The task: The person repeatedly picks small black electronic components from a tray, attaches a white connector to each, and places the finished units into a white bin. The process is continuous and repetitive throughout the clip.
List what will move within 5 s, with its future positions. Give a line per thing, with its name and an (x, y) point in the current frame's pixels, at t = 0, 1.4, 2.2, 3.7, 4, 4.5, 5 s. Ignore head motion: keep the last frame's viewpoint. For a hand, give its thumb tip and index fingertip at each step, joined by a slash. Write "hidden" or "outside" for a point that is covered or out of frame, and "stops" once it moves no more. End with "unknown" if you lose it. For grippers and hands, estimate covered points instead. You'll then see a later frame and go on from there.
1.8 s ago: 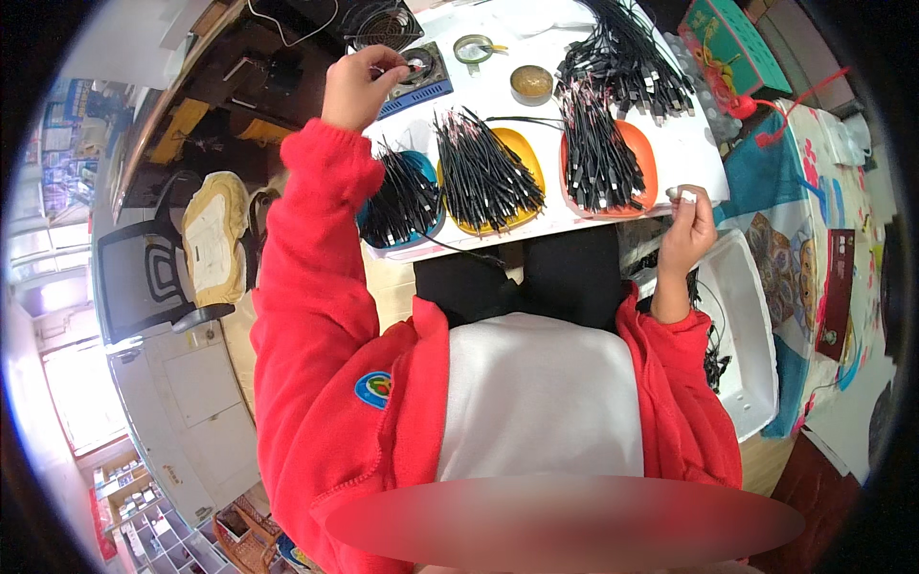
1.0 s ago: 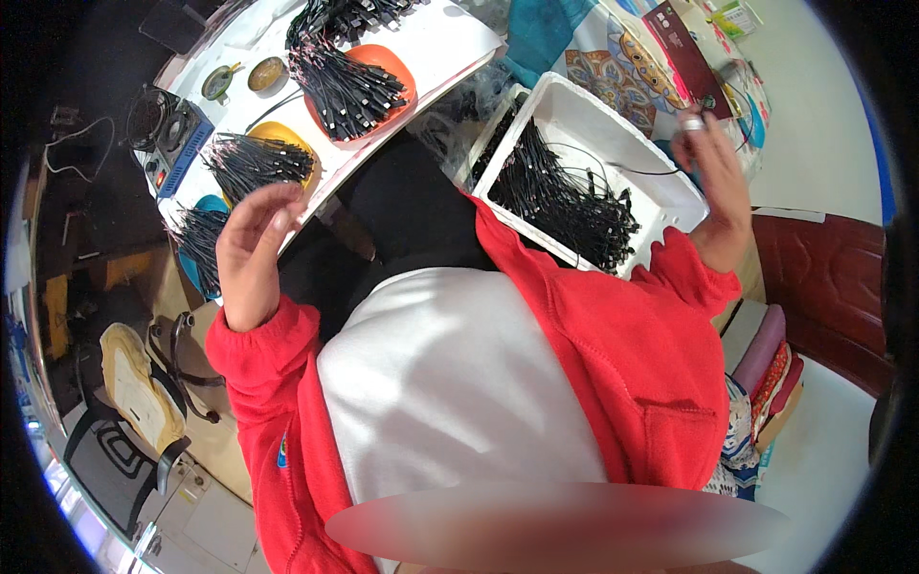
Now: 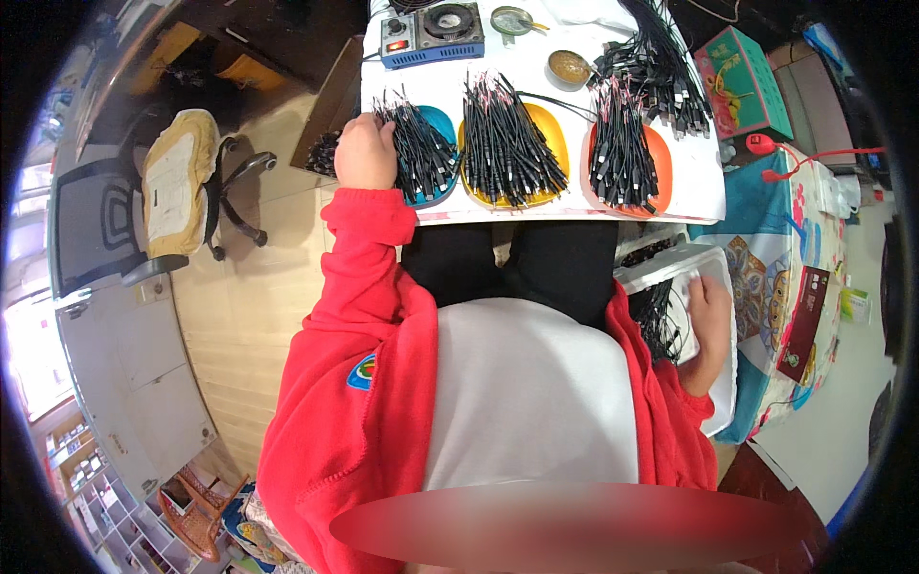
black multi-head cable bunch: hidden (504, 232) (507, 295) (532, 312) (535, 280) (528, 272) (543, 260)
left hand: (390, 122)/(376, 129) (493, 209)/(515, 203) (520, 269)/(539, 254) (534, 306)/(551, 301) (531, 285)/(548, 274) (524, 269)/(542, 259) (541, 241)/(560, 225)
right hand: (692, 278)/(691, 289) (528, 264)/(539, 261) (549, 264)/(548, 251) (561, 283)/(535, 279) (609, 225)/(585, 205) (649, 136)/(656, 136) (546, 279)/(556, 279)

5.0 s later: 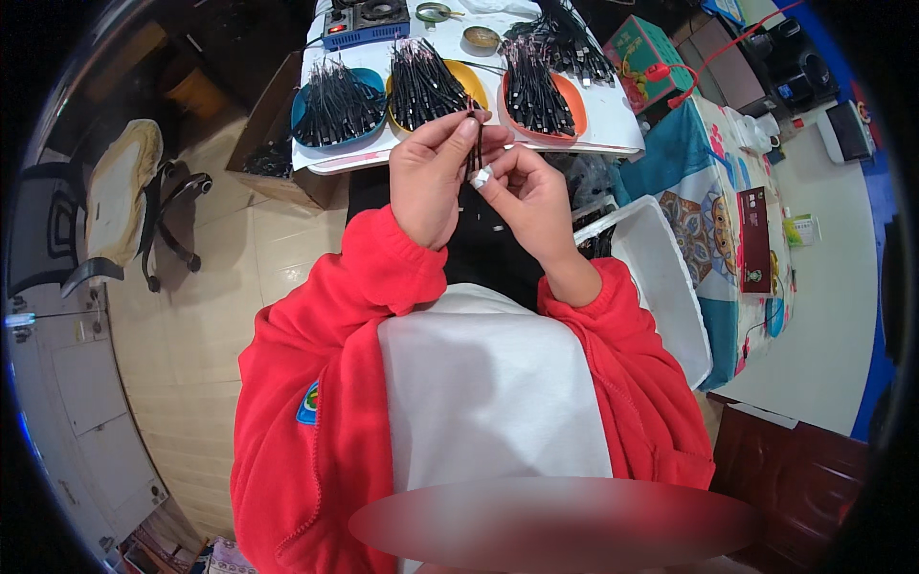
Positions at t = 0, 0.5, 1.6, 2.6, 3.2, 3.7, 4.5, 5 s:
black multi-head cable bunch: (472, 155) (477, 149) (484, 164) (460, 170) (474, 152) (453, 127) (484, 129) (501, 151)
left hand: (467, 126)/(484, 116) (475, 148)/(484, 136) (483, 171)/(495, 177) (465, 161)/(477, 168) (489, 76)/(506, 80) (447, 100)/(472, 99) (482, 130)/(498, 127) (494, 151)/(514, 154)
right hand: (479, 181)/(490, 180) (510, 149)/(511, 133) (523, 115)/(509, 113) (571, 43)/(591, 48) (466, 250)/(463, 243) (517, 130)/(506, 117) (540, 109)/(528, 100) (530, 130)/(506, 136)

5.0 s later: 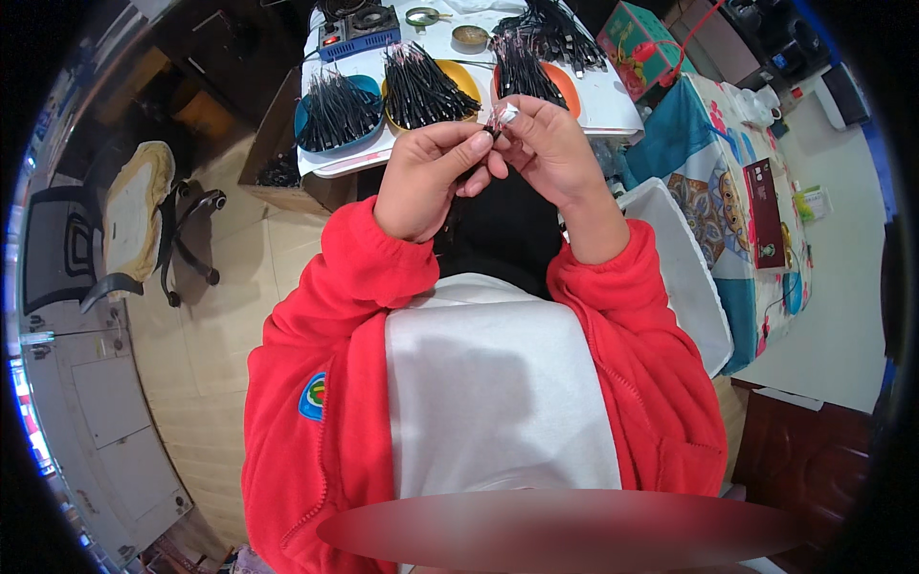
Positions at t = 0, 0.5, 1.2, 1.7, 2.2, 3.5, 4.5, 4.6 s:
black multi-head cable bunch: (488, 136) (487, 136) (493, 144) (510, 162) (512, 171) (495, 181) (500, 189) (501, 190)
left hand: (481, 137)/(502, 138) (485, 142)/(497, 133) (489, 151)/(504, 150) (500, 167)/(518, 167) (506, 176)/(522, 179) (485, 188)/(494, 198) (484, 193)/(491, 186) (487, 196)/(493, 190)
right hand: (513, 113)/(492, 122) (531, 127)/(523, 115) (514, 145)/(517, 134) (525, 144)/(510, 136) (525, 150)/(508, 134) (536, 182)/(526, 153) (524, 194)/(526, 175) (521, 190)/(521, 179)

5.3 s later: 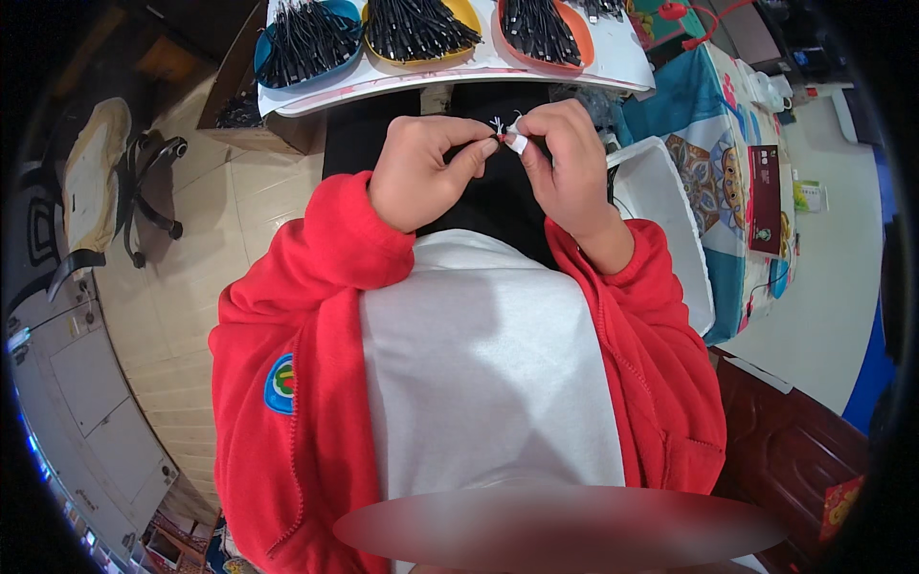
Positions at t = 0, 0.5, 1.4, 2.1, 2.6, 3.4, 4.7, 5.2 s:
black multi-head cable bunch: (498, 136) (492, 160) (492, 161) (497, 161) (490, 173) (507, 124) outside outside
left hand: (487, 149)/(492, 142) (486, 162)/(496, 167) (479, 161)/(496, 155) (485, 160)/(500, 153) (481, 159)/(503, 165) (493, 130)/(509, 120) outside outside
right hand: (516, 140)/(523, 121) (520, 161)/(518, 143) (512, 159)/(509, 145) (516, 168)/(514, 154) (520, 171)/(528, 156) (520, 138)/(530, 118) (607, 68)/(614, 60) (600, 67)/(602, 60)

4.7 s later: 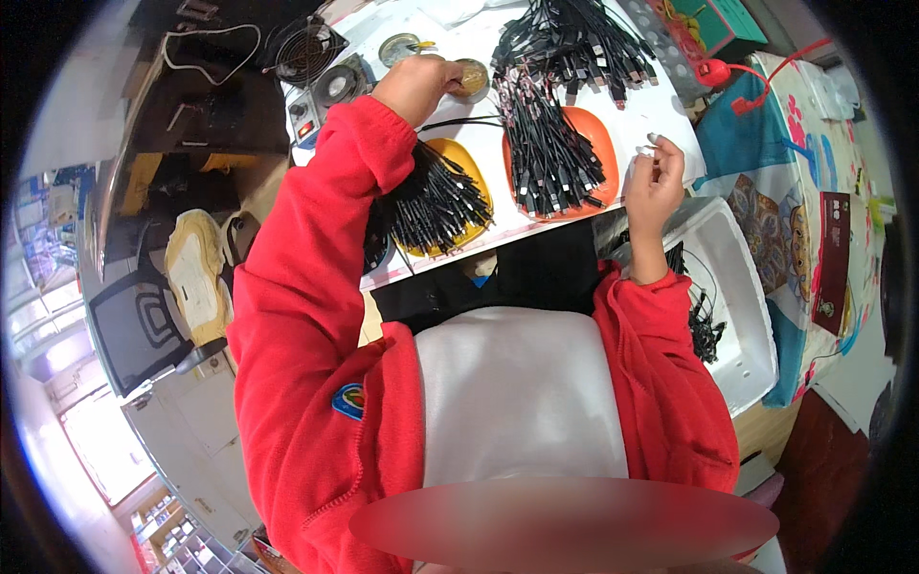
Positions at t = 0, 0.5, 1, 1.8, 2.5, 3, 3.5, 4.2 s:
black multi-head cable bunch: (457, 86) (468, 80) (391, 72) (391, 247) (391, 258) (520, 314) (699, 369) (710, 255)
left hand: (451, 83)/(456, 77) (459, 79)/(468, 74) (391, 75)/(391, 67) (327, 90)/(327, 85) (322, 98)/(321, 90) (497, 337)/(504, 290) unknown
right hand: (647, 156)/(654, 143) (638, 158)/(639, 148) (639, 157)/(637, 146) (640, 155)/(640, 145) (655, 166)/(655, 153) (525, 339)/(517, 310) (747, 322)/(738, 315) (706, 266)/(706, 271)

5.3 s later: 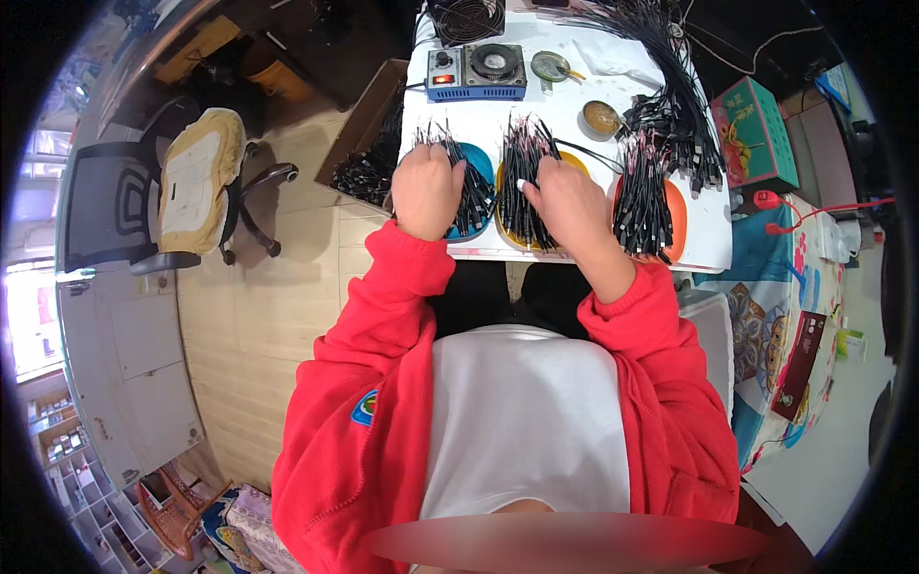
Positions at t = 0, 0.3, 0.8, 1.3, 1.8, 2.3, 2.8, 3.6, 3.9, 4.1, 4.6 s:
short black cable bunch: hidden (430, 154) (413, 148) (494, 230) (509, 247) (532, 233) (539, 235) (570, 224) (563, 227) (557, 229) (570, 252)
short black cable: hidden hidden hidden hidden hidden hidden hidden hidden (642, 190) (656, 188) (604, 213)
left hand: (453, 163)/(436, 165) (448, 165)/(436, 171) (421, 150)/(427, 141) (487, 194)/(501, 183) (515, 219)/(524, 211) (522, 231)/(535, 228) (527, 238)/(540, 235) (564, 227)/(573, 224) (558, 229)/(567, 226) (553, 229)/(562, 226) (585, 214)/(597, 205)
right hand: (532, 186)/(552, 183) (534, 184)/(554, 182) (533, 158)/(539, 157) (516, 214)/(515, 208) (547, 209)/(546, 196) (552, 222)/(542, 211) (558, 221)/(546, 209) (665, 188)/(668, 189) (642, 193)/(650, 198) (655, 190)/(658, 192) (598, 229)/(608, 227)

